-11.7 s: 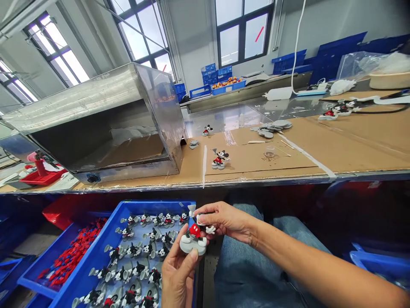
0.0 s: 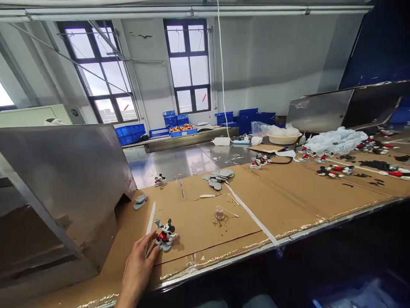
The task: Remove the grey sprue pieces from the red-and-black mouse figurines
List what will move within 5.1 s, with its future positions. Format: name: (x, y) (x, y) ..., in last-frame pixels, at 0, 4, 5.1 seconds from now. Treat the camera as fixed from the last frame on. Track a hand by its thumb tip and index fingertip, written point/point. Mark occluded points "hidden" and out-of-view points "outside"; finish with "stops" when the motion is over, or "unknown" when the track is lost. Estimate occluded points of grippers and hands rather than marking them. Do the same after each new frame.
red-and-black mouse figurine on grey base: (164, 236) (380, 285) outside
left hand: (159, 241)/(157, 233) (383, 300)/outside unknown

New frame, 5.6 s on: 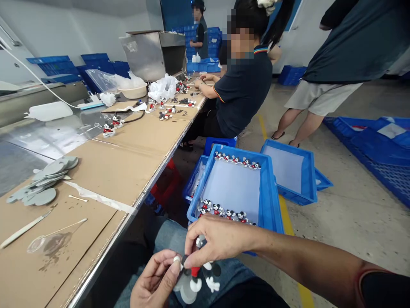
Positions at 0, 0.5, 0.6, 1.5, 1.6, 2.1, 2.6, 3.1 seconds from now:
red-and-black mouse figurine on grey base: (195, 269) (195, 266) (195, 268) (199, 285) (198, 287) (181, 281) (183, 281) (188, 285)
right hand: (186, 266)/(187, 258) (187, 263)/(184, 260) (185, 265)/(184, 261) (190, 279)/(189, 274) (191, 281)/(189, 276) (180, 295)/(171, 258) (180, 294)/(175, 275) (179, 302)/(183, 285)

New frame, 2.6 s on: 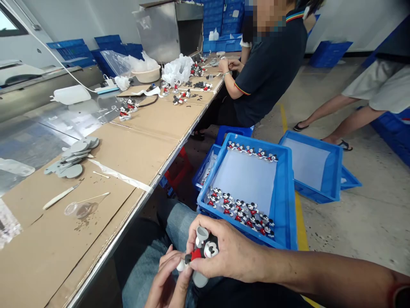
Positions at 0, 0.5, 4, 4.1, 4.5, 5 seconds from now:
red-and-black mouse figurine on grey base: (197, 255) (202, 259) outside outside outside (190, 287)
right hand: (195, 266)/(191, 249) (194, 271)/(198, 258) outside outside outside outside/(174, 258)

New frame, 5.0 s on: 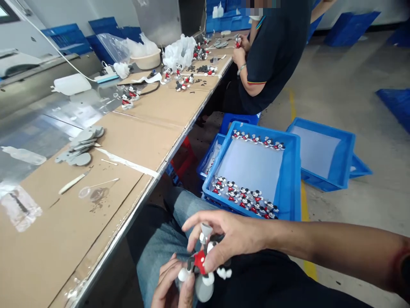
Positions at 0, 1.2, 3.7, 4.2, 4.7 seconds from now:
red-and-black mouse figurine on grey base: (201, 261) (196, 248) hidden hidden (91, 287)
thin white applicator stick: (104, 183) (104, 183) (91, 187) (82, 189) (82, 191)
right hand: (208, 287)/(185, 236) (194, 259)/(192, 247) (108, 182)/(108, 185) (90, 183)/(93, 186) (90, 185)/(93, 189)

